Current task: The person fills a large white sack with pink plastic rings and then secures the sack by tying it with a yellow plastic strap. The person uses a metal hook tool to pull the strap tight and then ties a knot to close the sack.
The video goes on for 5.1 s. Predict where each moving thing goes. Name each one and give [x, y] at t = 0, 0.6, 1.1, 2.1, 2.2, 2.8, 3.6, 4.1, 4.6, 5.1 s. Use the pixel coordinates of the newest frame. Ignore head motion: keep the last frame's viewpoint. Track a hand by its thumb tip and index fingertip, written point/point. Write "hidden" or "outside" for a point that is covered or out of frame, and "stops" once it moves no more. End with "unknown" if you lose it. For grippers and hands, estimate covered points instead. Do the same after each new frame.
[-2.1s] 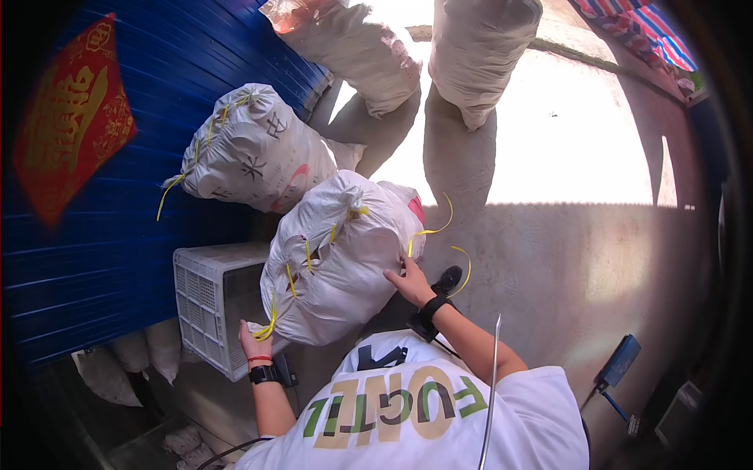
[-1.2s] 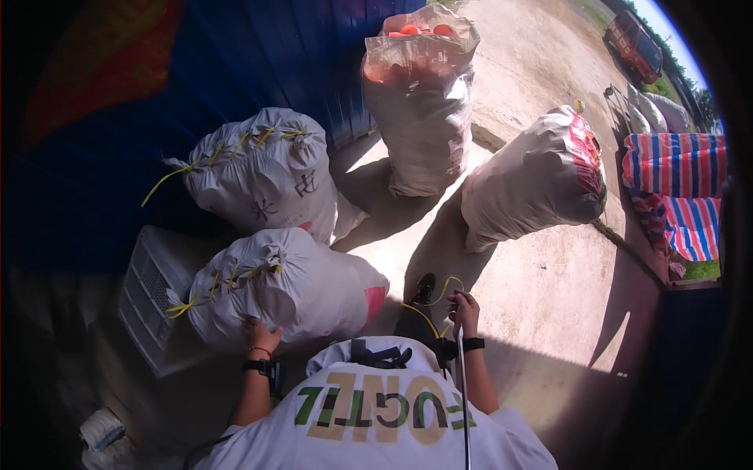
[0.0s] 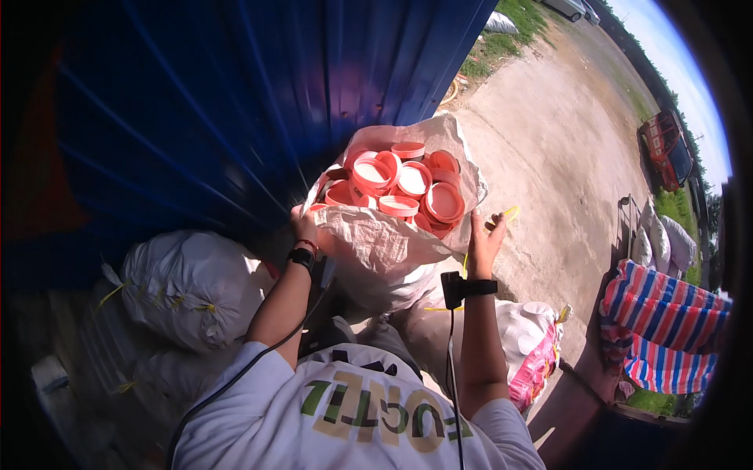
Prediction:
open white sack of pink plastic rings: [394, 217] [403, 268] [386, 263] [342, 238] [342, 239] [338, 243] [353, 242] [352, 239] [352, 243] [359, 242]
yellow plastic strap: [506, 216] hidden hidden [452, 214] [454, 213] [378, 218] [431, 212] [505, 214] [490, 194] [505, 198]
left hand: [312, 202]/[311, 201] [302, 303]/[313, 299] [240, 271]/[253, 268] [342, 270]/[338, 253] [339, 273]/[336, 258] [359, 294]/[355, 270] [356, 231]/[345, 204] [336, 244]/[338, 214] [385, 307]/[388, 283] [373, 196]/[378, 154]
right hand: [473, 213]/[499, 214] [498, 238]/[496, 229] [523, 252]/[517, 244] [457, 224]/[454, 220] [459, 223]/[457, 220] [383, 261]/[385, 240] [422, 260]/[436, 239] [468, 234]/[490, 217] [493, 231]/[489, 218] [497, 237]/[496, 227]

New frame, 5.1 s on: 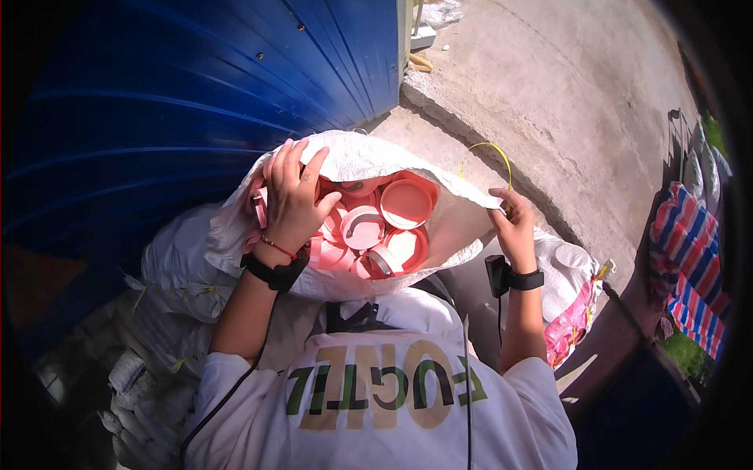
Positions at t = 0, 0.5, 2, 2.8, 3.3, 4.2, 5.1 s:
open white sack of pink plastic rings: [353, 215] [348, 212] [330, 202] [333, 199] [330, 198] [340, 196] [332, 196]
yellow plastic strap: [504, 159] [439, 159] [436, 176] [428, 180] [452, 251] [414, 166] [444, 239]
left hand: [326, 191]/[314, 150] [375, 194]/[375, 182] [430, 241]/[433, 209] [422, 214]/[429, 206] [429, 216]/[436, 202] [412, 218]/[420, 205] [419, 222]/[416, 196]
right hand: [493, 209]/[492, 195] [445, 243]/[445, 237] [440, 197]/[437, 208] [446, 220]/[438, 201] [444, 206]/[438, 217] [408, 193]/[415, 196] [457, 175]/[440, 198]

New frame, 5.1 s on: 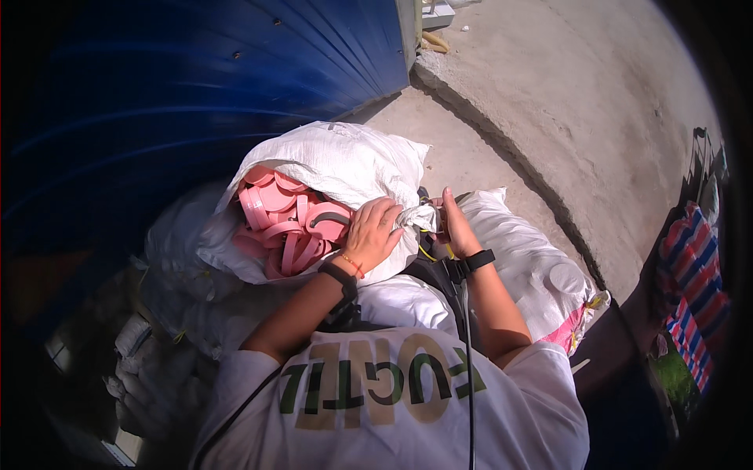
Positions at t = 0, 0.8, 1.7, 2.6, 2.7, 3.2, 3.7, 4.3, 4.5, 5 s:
yellow plastic strap: [426, 250] [457, 196] [444, 178] [439, 152] [422, 173] [473, 262] [380, 202] [458, 201] [450, 200] [399, 206]
left hand: [400, 234]/[399, 209] [411, 230]/[412, 194] [416, 242]/[409, 206] [408, 232]/[416, 210] [409, 237]/[419, 212] [396, 231]/[415, 211] [404, 234]/[415, 218] stops
right hand: [446, 188]/[428, 207] [435, 218]/[441, 219] [425, 212]/[423, 222] [424, 221]/[428, 230] [428, 216]/[425, 230] [511, 211]/[515, 203] [414, 206]/[416, 205] [541, 177]/[547, 179] [504, 166]/[514, 152] [434, 213]/[431, 203]

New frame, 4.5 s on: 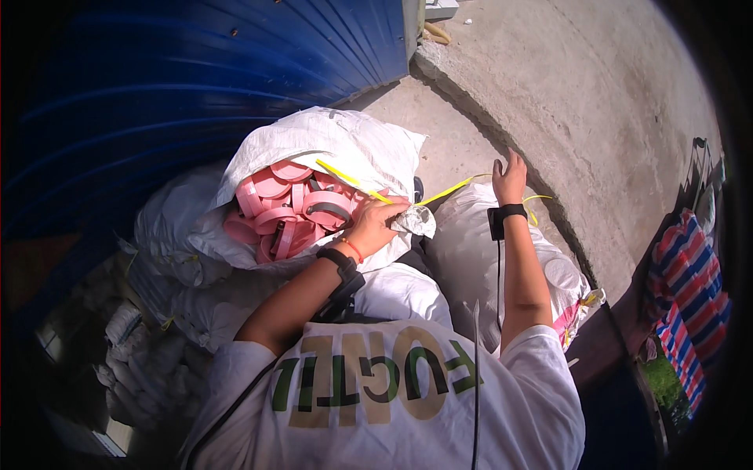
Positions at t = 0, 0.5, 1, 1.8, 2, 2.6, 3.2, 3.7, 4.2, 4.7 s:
yellow plastic strap: [445, 193] [393, 198] [421, 197] [383, 268] [356, 261] [360, 252] [364, 242] [467, 178] [468, 173] [386, 206]
left hand: [401, 225]/[408, 208] [402, 224]/[409, 204] [394, 220]/[409, 205] [401, 204]/[400, 203] [399, 210]/[400, 207] [399, 232]/[405, 224] [409, 239]/[412, 225] [393, 241]/[405, 226] [393, 235]/[403, 224] [382, 232]/[403, 221]
right hand: [499, 161]/[509, 148] [428, 206]/[425, 196] [439, 193]/[442, 193] [319, 224]/[324, 209] [303, 224]/[310, 208] [384, 223]/[381, 215] [361, 228]/[371, 225] [555, 123]/[551, 123] [533, 161]/[543, 147] [394, 200]/[394, 192]

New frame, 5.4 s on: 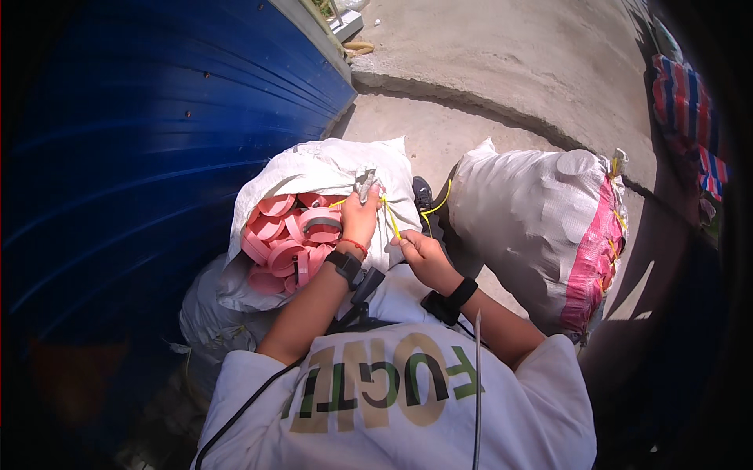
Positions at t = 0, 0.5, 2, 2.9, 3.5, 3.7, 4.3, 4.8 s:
open white sack of pink plastic rings: [318, 217] [310, 218] [309, 227] [298, 230] stops
yellow plastic strap: [393, 221] [392, 212] [383, 281] [383, 220] [399, 213] [401, 207] [374, 217] [376, 209]
left hand: [375, 186]/[378, 193] [381, 176]/[379, 179] [382, 215]/[387, 206] [373, 206]/[370, 199] [379, 211]/[373, 207] [381, 215]/[380, 215] [383, 207]/[378, 202] [384, 208]/[380, 200]
right hand: [402, 243]/[395, 241] [405, 222]/[397, 240] [387, 218]/[389, 212] [382, 205]/[388, 210] [389, 208]/[389, 212] [386, 202]/[390, 212] [390, 207]/[393, 207] [386, 203]/[394, 205]

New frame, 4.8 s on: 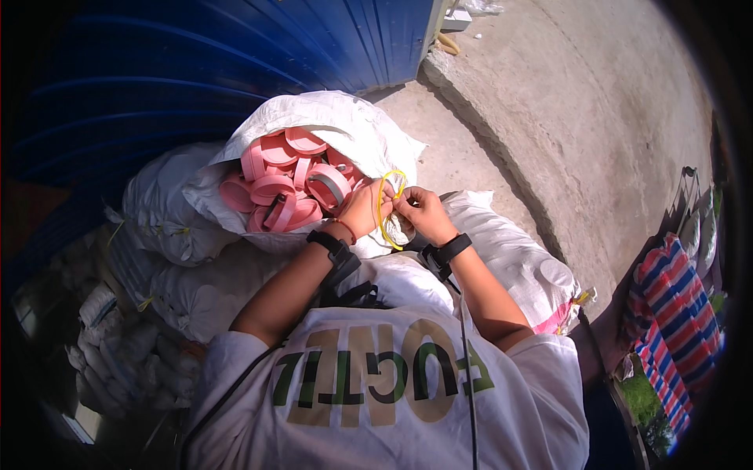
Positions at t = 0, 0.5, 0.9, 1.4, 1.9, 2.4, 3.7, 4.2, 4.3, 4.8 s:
yellow plastic strap: [382, 200] [389, 208] [391, 229] [395, 217] [450, 216] [426, 207] [397, 205] [389, 209] stops
left hand: [390, 203]/[390, 195] [394, 208]/[395, 192] [391, 209]/[396, 199] [390, 207]/[387, 201] [389, 209]/[387, 211] [394, 189]/[394, 199] [392, 187]/[391, 188] [392, 193]/[394, 200] [390, 196]/[391, 206] [368, 193]/[369, 195]
right hand: [396, 203]/[400, 208] [397, 208]/[401, 201] [399, 212]/[400, 200] [404, 196]/[411, 200] [452, 171]/[444, 193] [417, 165]/[411, 187] [412, 209]/[408, 205] [400, 213]/[399, 200] [400, 210]/[400, 199] [431, 223]/[431, 218]

